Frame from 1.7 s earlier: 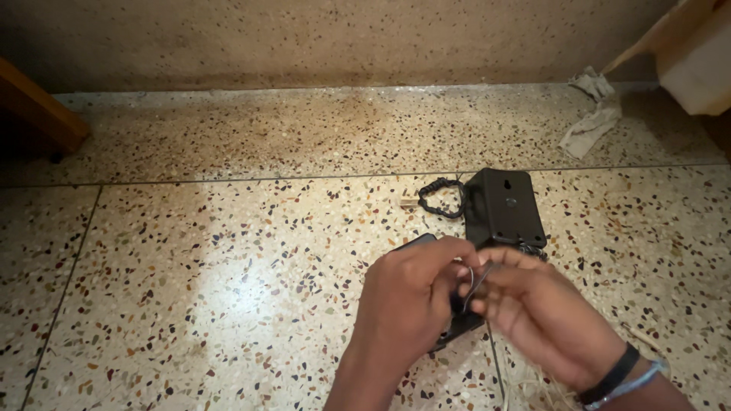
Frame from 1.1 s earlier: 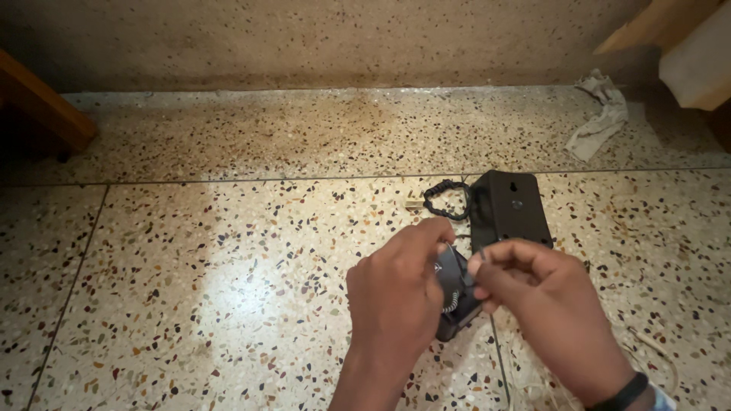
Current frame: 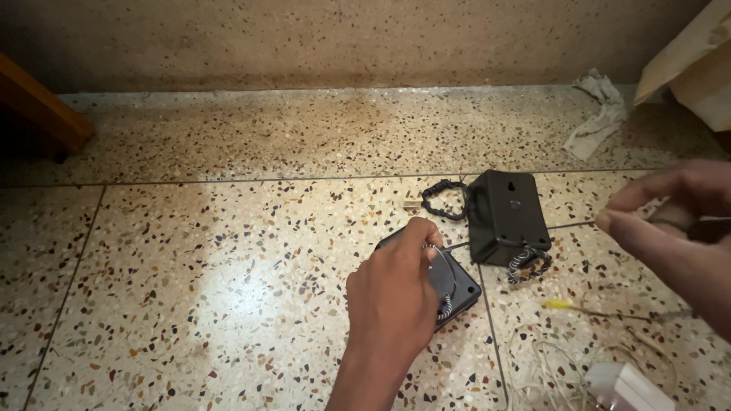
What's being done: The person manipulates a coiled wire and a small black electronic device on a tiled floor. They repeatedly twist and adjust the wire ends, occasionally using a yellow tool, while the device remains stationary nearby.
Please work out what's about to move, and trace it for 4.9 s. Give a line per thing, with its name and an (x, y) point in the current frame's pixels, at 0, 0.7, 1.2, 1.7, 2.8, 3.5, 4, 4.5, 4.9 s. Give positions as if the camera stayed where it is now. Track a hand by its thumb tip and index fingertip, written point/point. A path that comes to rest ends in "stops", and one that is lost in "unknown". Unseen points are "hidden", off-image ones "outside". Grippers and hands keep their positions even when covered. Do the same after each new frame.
small black speaker: (441, 281) (434, 271) (427, 272) (429, 271) (424, 267) (421, 265) (444, 281) stops
coiled cable with yellow plug: (455, 251) (450, 262) (460, 267) (458, 269) (469, 269) (477, 282) (460, 267) (461, 259) (450, 249)
left hand: (421, 256)/(431, 242) (437, 258)/(440, 260) (442, 263)/(448, 263) (445, 265)/(447, 270) (443, 270)/(455, 265) (451, 270)/(479, 267) (442, 255)/(450, 247) (448, 250)/(461, 242) (433, 251)/(438, 245)
right hand: (611, 230)/(632, 218) (457, 288)/(462, 244) (457, 284)/(460, 259) (456, 293)/(459, 254) (489, 259)/(482, 248) (489, 277)/(474, 269) (472, 267)/(470, 274) (528, 264)/(549, 284) (614, 228)/(626, 247)

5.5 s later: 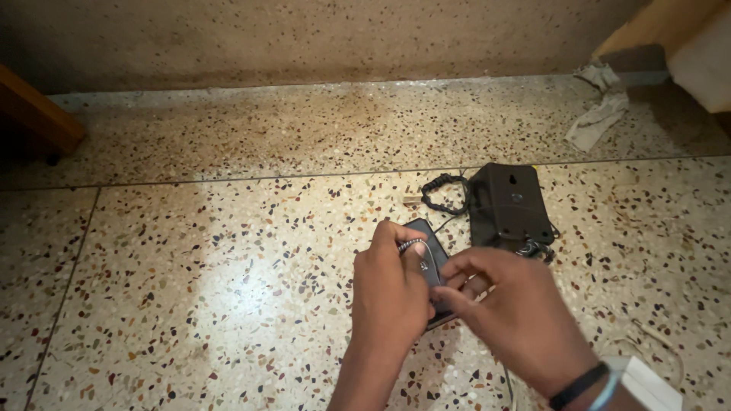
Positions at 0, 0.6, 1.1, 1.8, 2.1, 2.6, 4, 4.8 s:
small black speaker: (431, 273) (428, 273) (433, 282) (458, 299) stops
coiled cable with yellow plug: (429, 250) (437, 256) (443, 258) (461, 271) (470, 274) (469, 276) (486, 282) (484, 282)
left hand: (420, 244)/(420, 241) (424, 254)/(423, 250) (428, 254)/(431, 248) (450, 272)/(451, 274) (464, 276)/(464, 280) (456, 273)/(469, 281) (465, 278)/(476, 272) (462, 272)/(483, 265)
right hand: (435, 290)/(444, 269) (450, 286)/(452, 280) (446, 282)/(445, 293) (477, 295)/(475, 291) (472, 299)/(471, 266) (473, 303)/(467, 311) (496, 270)/(485, 264) (506, 276)/(483, 273)

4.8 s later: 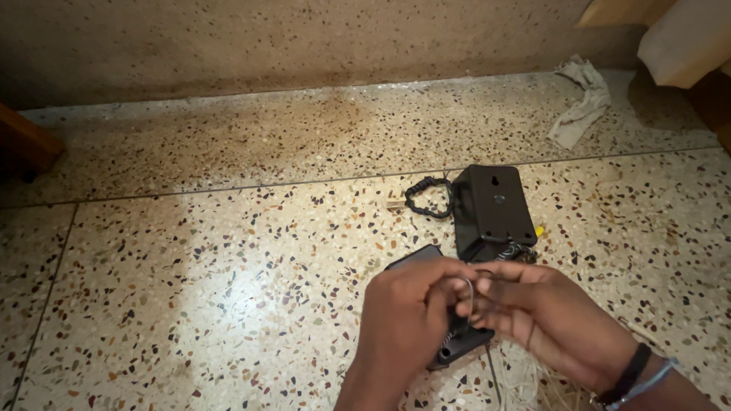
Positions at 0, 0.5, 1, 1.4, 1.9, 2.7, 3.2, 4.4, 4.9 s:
small black speaker: (443, 308) (440, 300) (441, 298) (441, 297) (426, 288) (431, 293) (429, 289) stops
coiled cable with yellow plug: (471, 288) (451, 266) (450, 268) (445, 264) (457, 271) (458, 275) (458, 279) (488, 296) (486, 293)
left hand: (446, 280)/(467, 271) (426, 260)/(439, 252) (422, 259)/(436, 253) (426, 265)/(437, 258) (446, 270)/(454, 273) (432, 272)/(440, 273) (445, 274)/(449, 277) (466, 291)/(465, 286) (461, 286)/(476, 279)
right hand: (494, 280)/(472, 278) (515, 260)/(512, 287) (586, 224)/(558, 248) (592, 225)/(586, 225) (454, 292)/(460, 258) (467, 297)/(469, 266) (466, 299)/(463, 274) (493, 271)/(485, 268) (491, 271)/(478, 275)

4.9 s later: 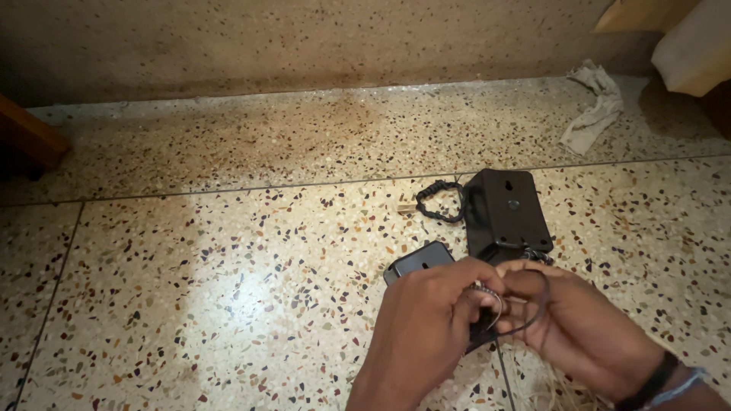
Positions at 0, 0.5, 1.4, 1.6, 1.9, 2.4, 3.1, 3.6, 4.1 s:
small black speaker: (439, 292) (451, 302) (460, 302) (462, 303) (463, 303) (453, 300) (452, 300) (446, 298) (446, 294)
coiled cable with yellow plug: (500, 299) (485, 282) (473, 270) (471, 271) (471, 273) (474, 277) (469, 280) (463, 285) (485, 286)
left hand: (477, 292)/(492, 286) (461, 270)/(471, 266) (454, 271)/(456, 271) (453, 271)/(455, 273) (455, 271)/(456, 274) (466, 271)/(466, 272) (452, 278)/(458, 290) (454, 282)/(457, 299) (460, 288)/(475, 288)
right hand: (504, 276)/(490, 281) (584, 207)/(522, 256) (582, 246)/(565, 256) (618, 221)/(614, 216) (517, 273)/(532, 248) (469, 307)/(478, 269) (477, 301)/(479, 273) (471, 317)/(469, 282) (493, 281)/(488, 266)

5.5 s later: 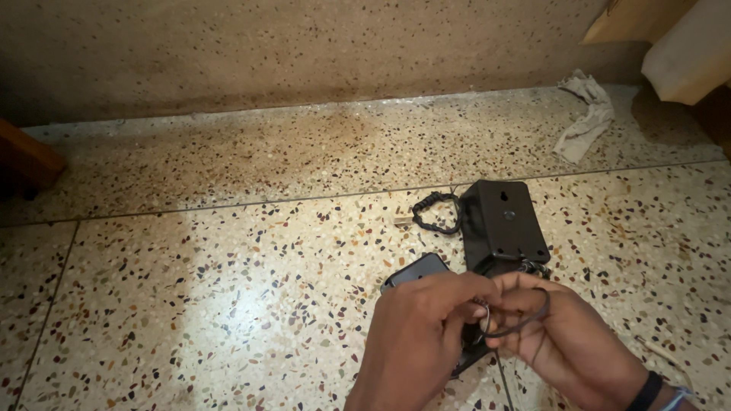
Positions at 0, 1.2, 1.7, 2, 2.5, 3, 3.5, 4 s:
small black speaker: (441, 311) (451, 316) (455, 316) (454, 316) (457, 316) (459, 315) (448, 311) (444, 310)
coiled cable with yellow plug: (493, 317) (483, 297) (477, 297) (472, 295) (480, 291) (474, 293) (471, 292) (469, 296)
left hand: (465, 307)/(487, 293) (457, 298)/(471, 294) (449, 293)/(460, 284) (452, 287)/(457, 281) (457, 287)/(459, 283) (457, 293)/(457, 290) (456, 296)/(460, 290) (450, 294)/(460, 293)
right hand: (502, 296)/(489, 295) (585, 244)/(574, 237) (525, 308)/(527, 279) (513, 334)/(523, 307) (661, 238)/(637, 266) (518, 284)/(539, 247) (476, 317)/(479, 281) (478, 314)/(481, 302)

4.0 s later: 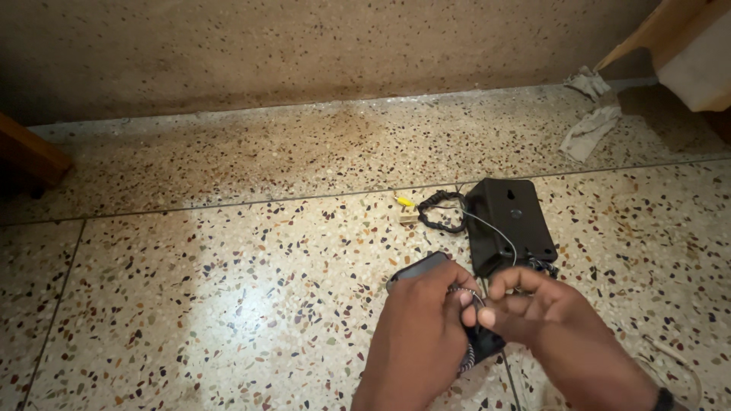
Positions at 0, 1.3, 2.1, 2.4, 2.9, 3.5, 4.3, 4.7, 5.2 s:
small black speaker: (452, 311) (452, 308) (459, 314) (456, 313) (467, 315) (461, 316) stops
coiled cable with yellow plug: (477, 296) (494, 307) (491, 300) (479, 303) (479, 295) (471, 300) (473, 301) (478, 303) (479, 304)
left hand: (459, 294)/(468, 294) (483, 313)/(481, 311) (474, 309)/(472, 299) (467, 308)/(464, 301) (465, 300)/(466, 293) (464, 302)/(456, 289) (466, 305)/(460, 295) (471, 306)/(466, 300) (471, 309)/(480, 288)
right hand: (486, 314)/(489, 302) (527, 269)/(518, 260) (547, 274)/(544, 274) (489, 320)/(491, 304) (608, 238)/(600, 284) (486, 324)/(479, 274) (503, 321)/(497, 292) (489, 327)/(485, 296) (499, 313)/(485, 295)

